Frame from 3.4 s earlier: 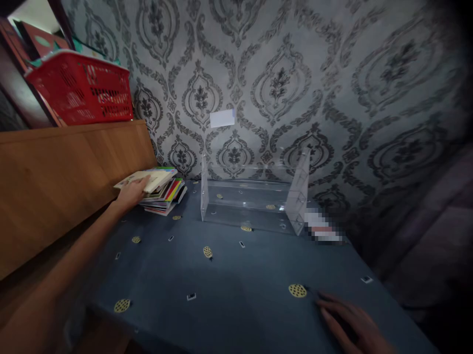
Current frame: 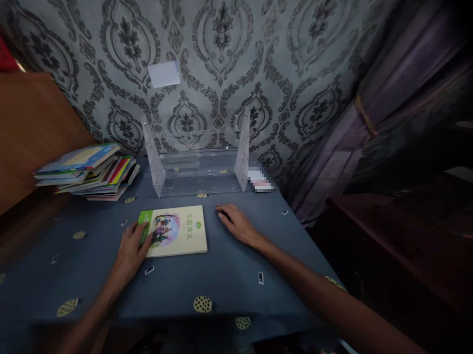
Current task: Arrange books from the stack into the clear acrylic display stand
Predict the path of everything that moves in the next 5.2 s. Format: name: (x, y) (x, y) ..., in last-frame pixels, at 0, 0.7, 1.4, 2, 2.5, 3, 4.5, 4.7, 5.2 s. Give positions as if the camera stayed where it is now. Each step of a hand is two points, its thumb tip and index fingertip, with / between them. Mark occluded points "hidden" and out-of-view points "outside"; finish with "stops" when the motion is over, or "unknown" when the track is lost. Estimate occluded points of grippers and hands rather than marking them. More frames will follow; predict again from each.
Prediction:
green and cream illustrated book: (172, 231) (200, 227) stops
left hand: (150, 234)/(148, 224) (165, 204)/(158, 196) (166, 197)/(162, 192) (166, 198)/(162, 192) (164, 199)/(161, 191) (182, 208)/(185, 207) (168, 195)/(173, 197) (165, 193)/(171, 195) (176, 204)/(178, 203)
right hand: (219, 215)/(212, 211) (239, 196)/(238, 189) (238, 190)/(235, 189) (238, 190)/(234, 190) (241, 196)/(237, 194) (231, 204)/(228, 204) (175, 227)/(176, 211) (164, 227)/(165, 212) (170, 259)/(161, 252)

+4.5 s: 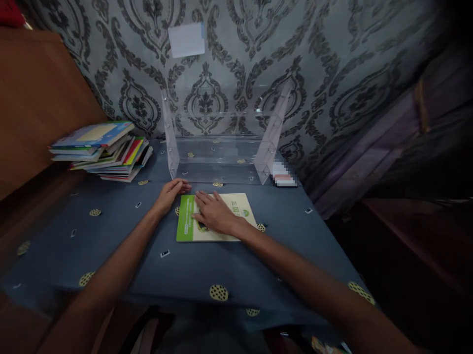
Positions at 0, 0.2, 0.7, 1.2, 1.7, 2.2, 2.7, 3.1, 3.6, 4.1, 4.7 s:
left hand: (184, 182)/(188, 183) (182, 180)/(186, 182) (192, 191)/(193, 191) (198, 197)/(201, 198) (203, 197)/(208, 195) (249, 232)/(256, 225) (252, 243)/(253, 229) (252, 240)/(253, 229) (253, 238)/(255, 229) (252, 239)/(256, 230) (227, 241)/(234, 225)
right hand: (191, 215)/(191, 198) (179, 213)/(179, 198) (187, 246)/(176, 238) (219, 230)/(211, 214) (248, 195)/(238, 189) (248, 195)/(239, 189) (248, 197)/(239, 192) (259, 206)/(246, 208) (273, 210)/(255, 216) (275, 212)/(261, 228) (251, 246)/(249, 238)

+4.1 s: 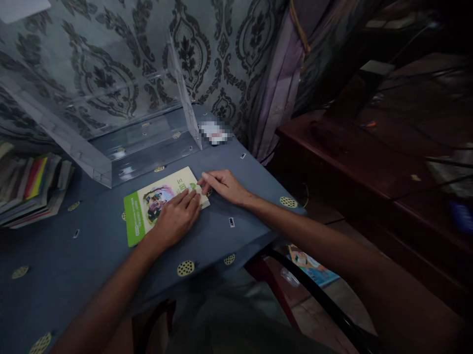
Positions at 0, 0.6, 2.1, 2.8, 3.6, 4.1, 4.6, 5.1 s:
left hand: (199, 206)/(202, 197) (182, 219)/(184, 202) (152, 248)/(156, 231) (149, 245)/(156, 231) (139, 240)/(153, 229) (139, 214)/(140, 208) (152, 235)/(150, 237) (157, 196)/(159, 189)
right hand: (200, 174)/(202, 193) (200, 213)/(198, 207) (161, 229)/(145, 228) (163, 228)/(146, 226) (166, 260)/(152, 268) (161, 248)/(158, 251) (170, 224)/(170, 228) (168, 198)/(172, 178)

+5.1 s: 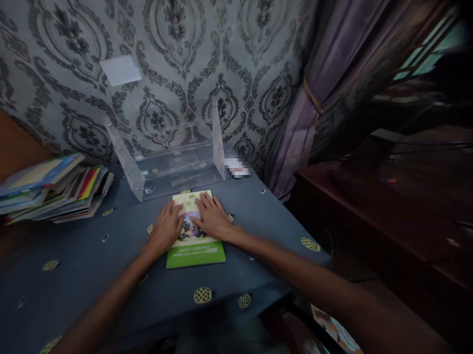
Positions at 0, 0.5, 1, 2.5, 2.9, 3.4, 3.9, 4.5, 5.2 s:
green and cream illustrated book: (194, 226) (194, 224) (193, 225) (189, 215) (189, 215) (189, 215) (187, 220) stops
left hand: (182, 215)/(184, 209) (182, 214)/(182, 207) (179, 213)/(177, 201) (182, 215)/(178, 206) (181, 215)/(179, 206) (178, 215)/(180, 206) (165, 216)/(171, 209) (161, 222)/(166, 210) (166, 224)/(170, 209)
right hand: (191, 219)/(196, 200) (196, 226)/(198, 209) (196, 253)/(194, 224) (195, 206)/(194, 201) (202, 194)/(197, 201) (204, 191)/(194, 197) (200, 194)/(192, 202) (197, 199)/(191, 207) (198, 197)/(190, 205)

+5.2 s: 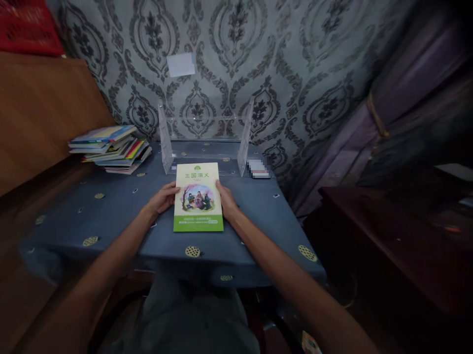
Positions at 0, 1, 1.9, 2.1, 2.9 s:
green and cream illustrated book: (198, 197) (203, 199) (210, 176) stops
left hand: (182, 190)/(188, 183) (189, 193)/(196, 189) (204, 173)/(204, 170) (205, 181)/(206, 179) (204, 187)/(204, 185)
right hand: (213, 178)/(205, 184) (210, 191)/(210, 187) (220, 172)/(216, 168) (223, 180)/(215, 176) (224, 187)/(224, 176)

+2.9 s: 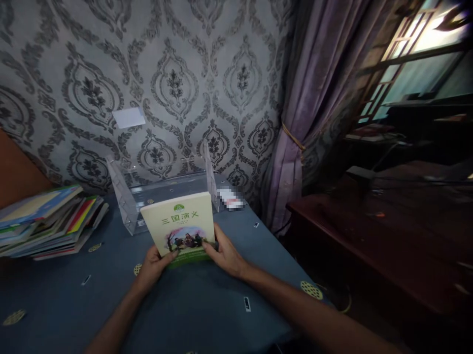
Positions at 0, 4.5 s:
green and cream illustrated book: (183, 234) (182, 129)
left hand: (179, 251)/(179, 242) (172, 136)/(169, 121)
right hand: (203, 242)/(199, 226) (202, 131)/(198, 125)

